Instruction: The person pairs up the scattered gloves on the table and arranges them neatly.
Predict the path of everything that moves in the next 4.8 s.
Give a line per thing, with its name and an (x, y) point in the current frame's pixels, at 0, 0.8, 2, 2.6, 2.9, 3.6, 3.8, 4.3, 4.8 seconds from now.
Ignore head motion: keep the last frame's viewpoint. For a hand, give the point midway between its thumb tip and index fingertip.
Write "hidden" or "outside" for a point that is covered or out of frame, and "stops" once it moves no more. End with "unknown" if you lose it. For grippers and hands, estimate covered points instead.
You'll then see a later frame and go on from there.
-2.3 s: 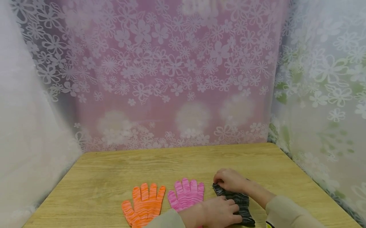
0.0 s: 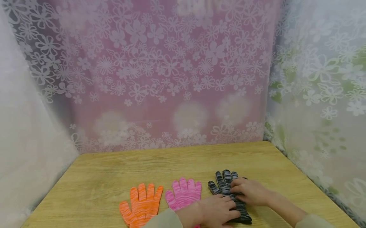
right hand: (236, 194) (227, 171) (226, 176) (237, 173) (237, 172) (237, 172) (240, 171) (246, 178) (247, 179)

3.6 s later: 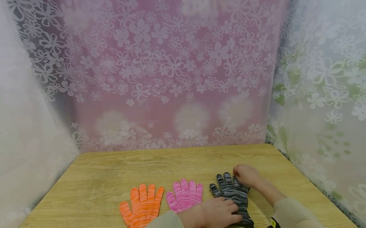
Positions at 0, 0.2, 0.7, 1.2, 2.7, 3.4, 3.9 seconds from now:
right hand: (239, 174) (242, 174) (249, 180) (250, 182) (248, 205) (247, 206) (244, 204)

